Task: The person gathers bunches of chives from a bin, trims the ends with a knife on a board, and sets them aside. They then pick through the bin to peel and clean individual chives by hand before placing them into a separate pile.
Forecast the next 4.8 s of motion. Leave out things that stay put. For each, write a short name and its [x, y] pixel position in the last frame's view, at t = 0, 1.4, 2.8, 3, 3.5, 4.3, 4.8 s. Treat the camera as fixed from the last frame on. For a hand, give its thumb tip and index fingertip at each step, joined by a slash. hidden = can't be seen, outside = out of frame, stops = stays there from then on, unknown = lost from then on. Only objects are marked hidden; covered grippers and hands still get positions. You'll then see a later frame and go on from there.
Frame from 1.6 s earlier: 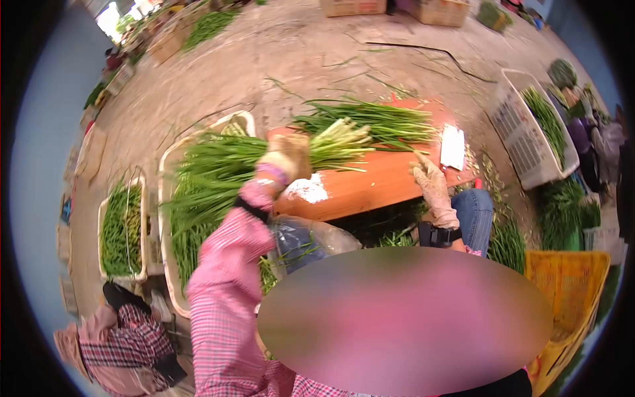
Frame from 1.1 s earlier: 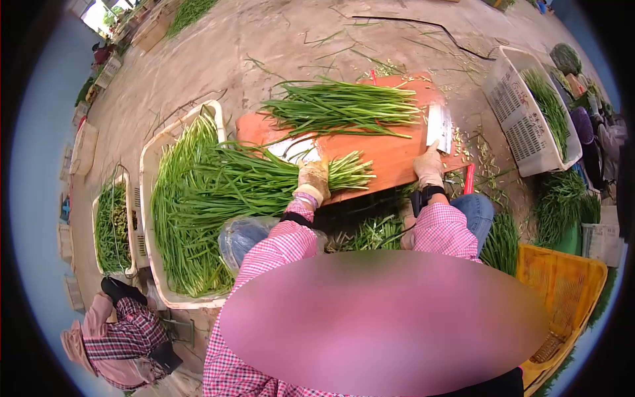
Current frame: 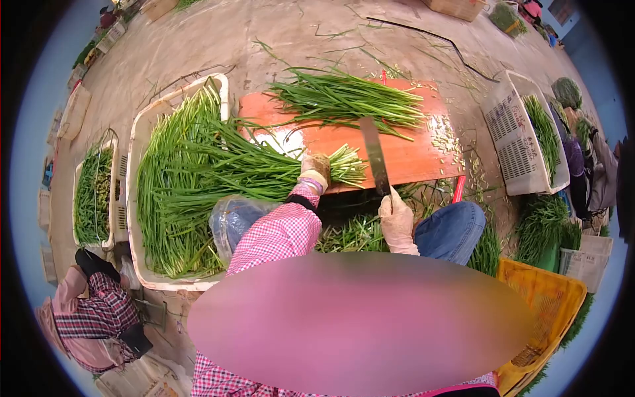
bunch of green chives: [263, 171] [258, 136] [253, 322] [252, 323] [241, 302] stops
cleaver with red handle: [377, 164] [372, 155] [356, 152] [360, 149] [370, 142] [382, 138] [401, 129]
left hand: [323, 169]/[321, 165] [279, 139]/[268, 112] [289, 302]/[264, 280] [257, 318]/[240, 303] [205, 157]/[191, 136] [112, 143]/[110, 146] [213, 114]/[175, 106]
right hand: [384, 200]/[385, 184] [388, 165]/[390, 165] [376, 175]/[378, 173] [379, 174]/[381, 176] [382, 171]/[385, 182] [389, 163]/[392, 171] [403, 155]/[402, 164]

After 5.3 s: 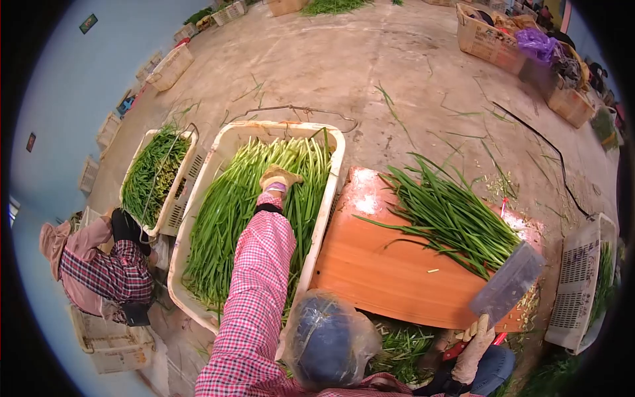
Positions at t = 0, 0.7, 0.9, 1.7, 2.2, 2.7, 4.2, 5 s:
cleaver with red handle: [503, 290] [498, 287] [497, 286] [508, 286] [520, 293] [513, 296] stops
bunch of green chives: [293, 198] [296, 199] [291, 201] [286, 196] [249, 210] [236, 228] [229, 241] [277, 245]
left hand: [304, 178]/[280, 175] [316, 185]/[284, 151] [312, 182]/[278, 154] [287, 177]/[271, 168] [215, 198]/[222, 193] [203, 209]/[215, 206] [234, 239]/[230, 218] [285, 242]/[263, 207]
right hand: [487, 315]/[480, 322] [483, 315]/[475, 322] [483, 314]/[476, 323] [492, 314]/[483, 320] [505, 315]/[524, 303] [476, 301]/[492, 286] [216, 250]/[221, 191] [290, 222]/[294, 198]

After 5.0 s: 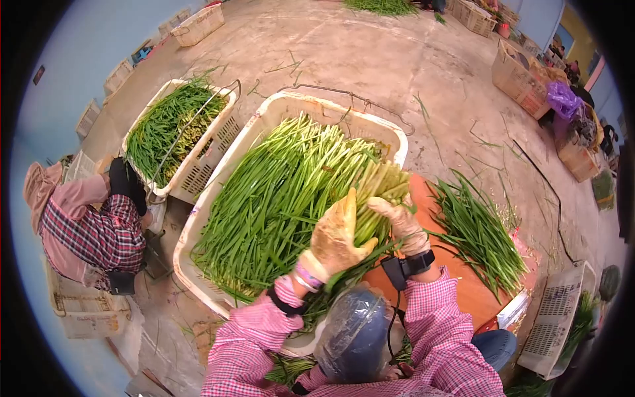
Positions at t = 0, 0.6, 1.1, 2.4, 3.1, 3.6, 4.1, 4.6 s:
bunch of green chives: [357, 233] [356, 238] [350, 247] [478, 357] [407, 259] [404, 259] [401, 257] [402, 267]
left hand: [372, 232]/[356, 190] [369, 215]/[359, 191] [356, 214]/[365, 212] [480, 381]/[589, 234] [430, 311]/[454, 260] [431, 293]/[440, 259] stops
right hand: [370, 211]/[373, 188] [375, 204]/[368, 183] [374, 233]/[379, 204] [540, 315]/[543, 288] [456, 274]/[448, 270] [463, 318]/[456, 316] [445, 313]/[446, 309] [453, 304]/[456, 302]

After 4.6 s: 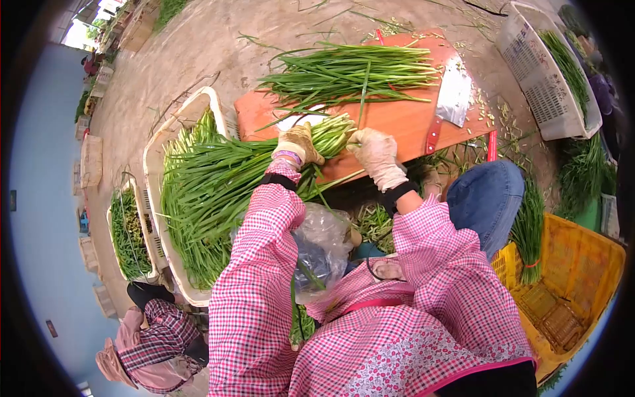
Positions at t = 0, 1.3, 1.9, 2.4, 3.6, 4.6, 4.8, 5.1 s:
cleaver with red handle: [450, 102] [450, 102] [454, 102] [362, 132] [354, 150] [445, 97] stops
left hand: [321, 163]/[304, 124] [334, 178]/[306, 121] [329, 178]/[310, 127] [321, 155]/[320, 151] [322, 157]/[320, 148] [327, 170]/[318, 145] [327, 169]/[317, 145] [324, 164]/[318, 146]
right hand: [347, 149]/[352, 145] [344, 158]/[346, 155] [431, 127]/[448, 108] [387, 171]/[383, 164] [371, 179]/[376, 187] [342, 132]/[336, 130] [363, 165]/[370, 157] [370, 134]/[369, 126]

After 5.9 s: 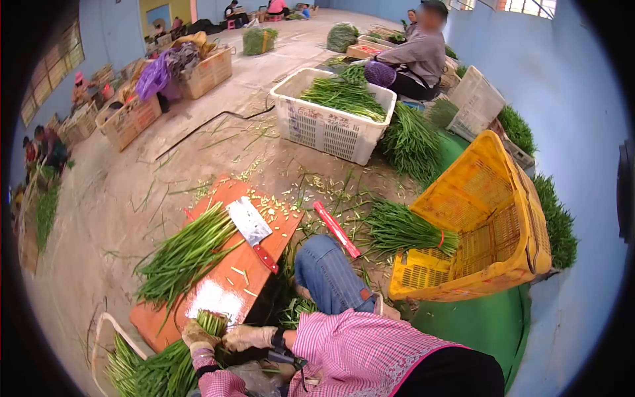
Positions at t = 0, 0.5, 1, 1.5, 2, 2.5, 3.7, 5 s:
bunch of green chives: [179, 362] [177, 358] [194, 349] [199, 348] [213, 341] [204, 343] outside outside
left hand: [220, 340]/[193, 324] [222, 342]/[193, 325] [201, 334]/[184, 332] [196, 343]/[193, 331] [215, 329]/[204, 324] [210, 341]/[198, 321] outside outside
right hand: [228, 343]/[222, 346] [221, 351]/[212, 346] [206, 341]/[204, 341] [197, 345]/[192, 340] [210, 334]/[209, 339] [205, 337]/[199, 336] outside outside

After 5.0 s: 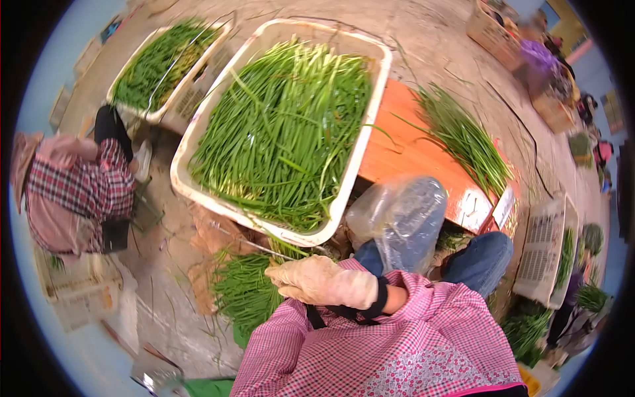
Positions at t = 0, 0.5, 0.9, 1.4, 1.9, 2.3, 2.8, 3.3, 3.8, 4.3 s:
bunch of green chives: [253, 283] [265, 287] [301, 281] [301, 281] [301, 281] [301, 281] [301, 281] [301, 281] [301, 281] hidden
bunch of green chives: hidden hidden hidden [305, 89] [308, 87] [295, 85] [315, 84] [286, 87] [291, 81] [306, 78]
left hand: [300, 274]/[266, 270] [275, 278]/[262, 268] [285, 234]/[276, 216] [324, 82]/[279, 72] [328, 87]/[295, 74] [300, 84]/[294, 83] [336, 77]/[301, 52] [294, 81]/[281, 75] [302, 65]/[285, 62] [322, 71]/[298, 61]
right hand: [283, 290]/[274, 273] [420, 283]/[408, 262] [519, 234]/[518, 222] [474, 219]/[466, 212] [453, 212]/[445, 209] [449, 212]/[442, 210] [452, 205]/[448, 202] [446, 207]/[440, 204] [446, 209]/[440, 205] [450, 202]/[440, 202]

